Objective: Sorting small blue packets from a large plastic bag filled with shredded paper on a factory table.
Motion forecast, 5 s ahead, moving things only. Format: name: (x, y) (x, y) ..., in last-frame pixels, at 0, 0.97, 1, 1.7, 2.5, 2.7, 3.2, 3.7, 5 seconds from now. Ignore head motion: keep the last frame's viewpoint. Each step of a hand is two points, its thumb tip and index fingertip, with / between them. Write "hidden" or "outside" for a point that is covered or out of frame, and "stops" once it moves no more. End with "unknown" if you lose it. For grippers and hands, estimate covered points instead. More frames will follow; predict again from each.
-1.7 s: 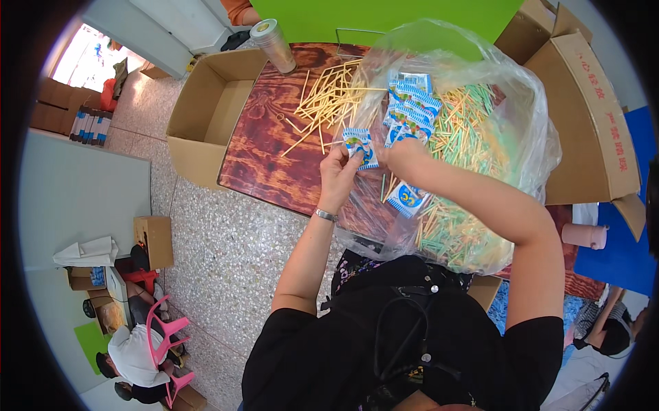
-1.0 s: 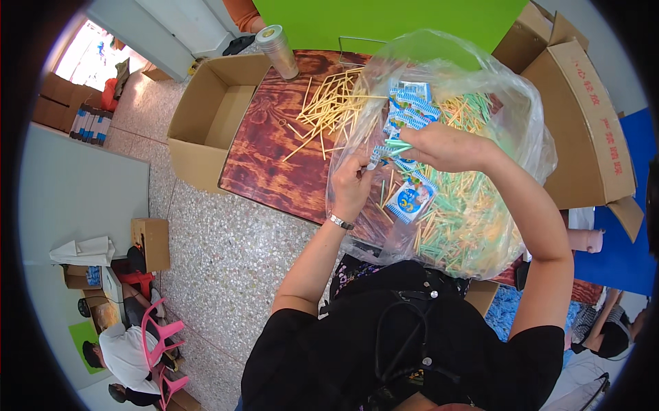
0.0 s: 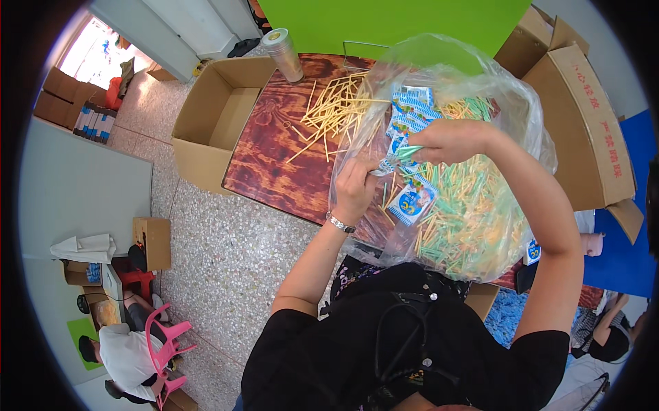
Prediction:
small blue and white packet: (388, 164) (394, 165) (393, 165) (385, 154) (409, 151) stops
small blue and white packet: (412, 201) (412, 201) (412, 201) (412, 201) (412, 201) (412, 201) (427, 177) (418, 167) (417, 161)
left hand: (370, 171)/(372, 166) (382, 172)/(385, 165) (382, 172)/(384, 165) (383, 173)/(382, 156) (404, 172)/(410, 161) (407, 176)/(409, 163) (423, 185)/(409, 187) (414, 181)/(413, 174) (422, 163)/(425, 154)
right hand: (418, 162)/(423, 160) (427, 155)/(430, 151) (428, 154)/(431, 151) (408, 155)/(392, 124) (425, 189)/(433, 183) (429, 187)/(435, 182) (436, 173)/(435, 163) (475, 106)/(472, 104) (441, 179)/(436, 186)

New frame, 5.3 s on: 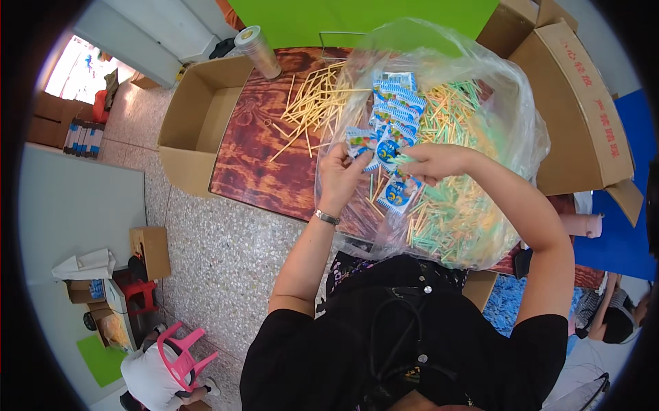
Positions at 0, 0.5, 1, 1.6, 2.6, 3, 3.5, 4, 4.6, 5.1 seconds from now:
small blue and white packet: (360, 145) (366, 152) (380, 144) (381, 145) (391, 145) stops
small blue and white packet: (398, 192) (398, 192) (398, 192) (398, 192) (398, 192) (403, 188) (413, 163) (411, 156) (405, 158) (411, 151)
bunch of green candy straws: (406, 160) (403, 151) (400, 139) (381, 141) hidden hidden hidden hidden hidden hidden
left hand: (371, 156)/(367, 151) (367, 160)/(362, 152) (371, 163)/(369, 151) (388, 161)/(379, 146) (387, 170)/(393, 160) (399, 178)/(399, 167) (409, 171)/(403, 169) (405, 169)/(398, 166) (397, 170)/(394, 164) (407, 161)/(404, 157)
right hand: (404, 165)/(407, 169) (398, 173)/(392, 157) (411, 153)/(416, 140) (407, 152)/(403, 129) (411, 184)/(420, 174) (425, 176)/(429, 172) (419, 158)/(423, 149) (465, 93)/(467, 90) (451, 83)/(453, 80) (473, 110)/(470, 121)

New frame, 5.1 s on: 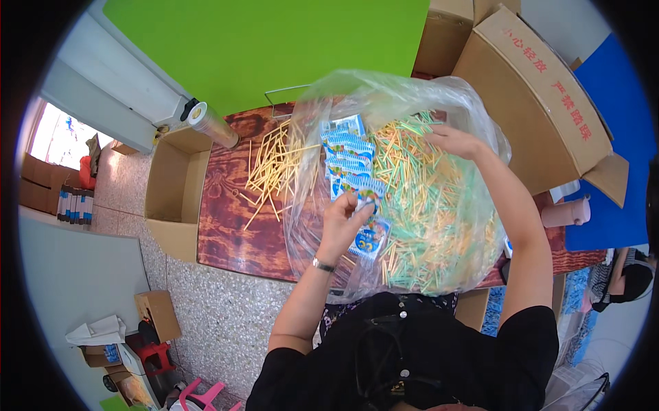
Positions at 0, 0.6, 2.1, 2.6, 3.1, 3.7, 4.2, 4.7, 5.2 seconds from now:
small blue and white packet: (368, 198) (396, 159) (379, 146) (396, 162) (424, 188) (323, 138) (260, 151) (348, 208) (334, 194)
bunch of green and yellow candy straws: (418, 128) (423, 177) (429, 169) (450, 157) (450, 151) (442, 149) (433, 149) (417, 179) (383, 202)
left hand: (367, 208)/(363, 205) (386, 149)/(396, 144) (374, 137)/(380, 132) (390, 155)/(398, 153) (415, 180)/(410, 178) (323, 134)/(332, 131) (260, 146)/(265, 140) (345, 196)/(354, 183) (337, 183)/(346, 170)
right hand: (426, 137)/(426, 148) (421, 181)/(413, 186) (433, 173)/(435, 177) (453, 159)/(451, 170) (457, 158)/(448, 163) (448, 153)/(437, 157) (437, 152)/(431, 155) (414, 174)/(406, 180) (373, 203)/(370, 207)

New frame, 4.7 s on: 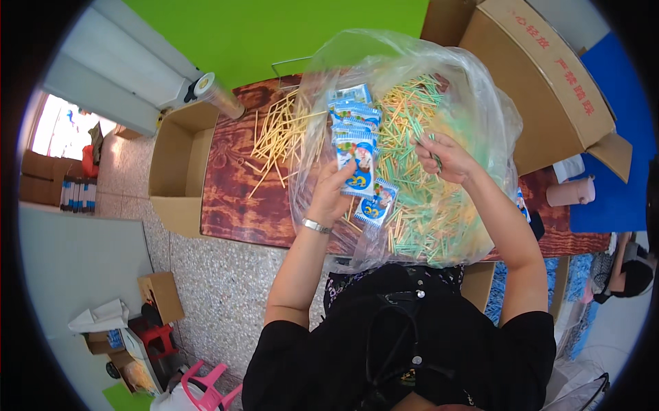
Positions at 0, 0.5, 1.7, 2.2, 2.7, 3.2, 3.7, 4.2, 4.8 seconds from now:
small blue and white packet: (356, 165) (349, 146) (302, 161) (360, 200) (314, 179) (314, 197) (315, 197) (308, 192) (317, 187)
bunch of green and yellow candy straws: (424, 144) (391, 165) hidden (366, 158) (354, 157) (348, 200) (353, 210) (347, 188) (350, 179)
left hand: (352, 157)/(361, 146) (344, 143)/(354, 132) (301, 163)/(306, 157) (348, 198)/(356, 191) (312, 181)/(319, 169) (314, 194)/(320, 188) (313, 195)/(319, 189) (307, 190)/(311, 183) (323, 190)/(321, 188)
right hand: (421, 138)/(413, 145) (381, 165)/(377, 171) (351, 186)/(348, 178) (358, 153)/(360, 162) (347, 164)/(350, 173) (358, 204)/(354, 192) (356, 205)/(353, 201) (351, 193)/(360, 192) (364, 195)/(368, 188)

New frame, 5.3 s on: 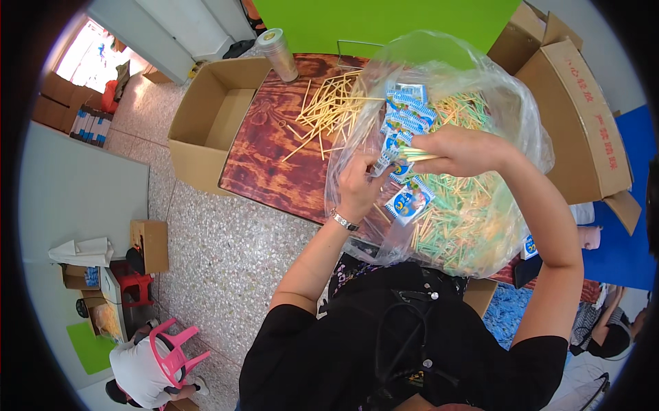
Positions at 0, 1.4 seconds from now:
small blue and white packet: (386, 159) (401, 166)
left hand: (391, 170)/(378, 162) (399, 172)/(395, 159)
right hand: (418, 172)/(428, 159) (435, 161)/(439, 151)

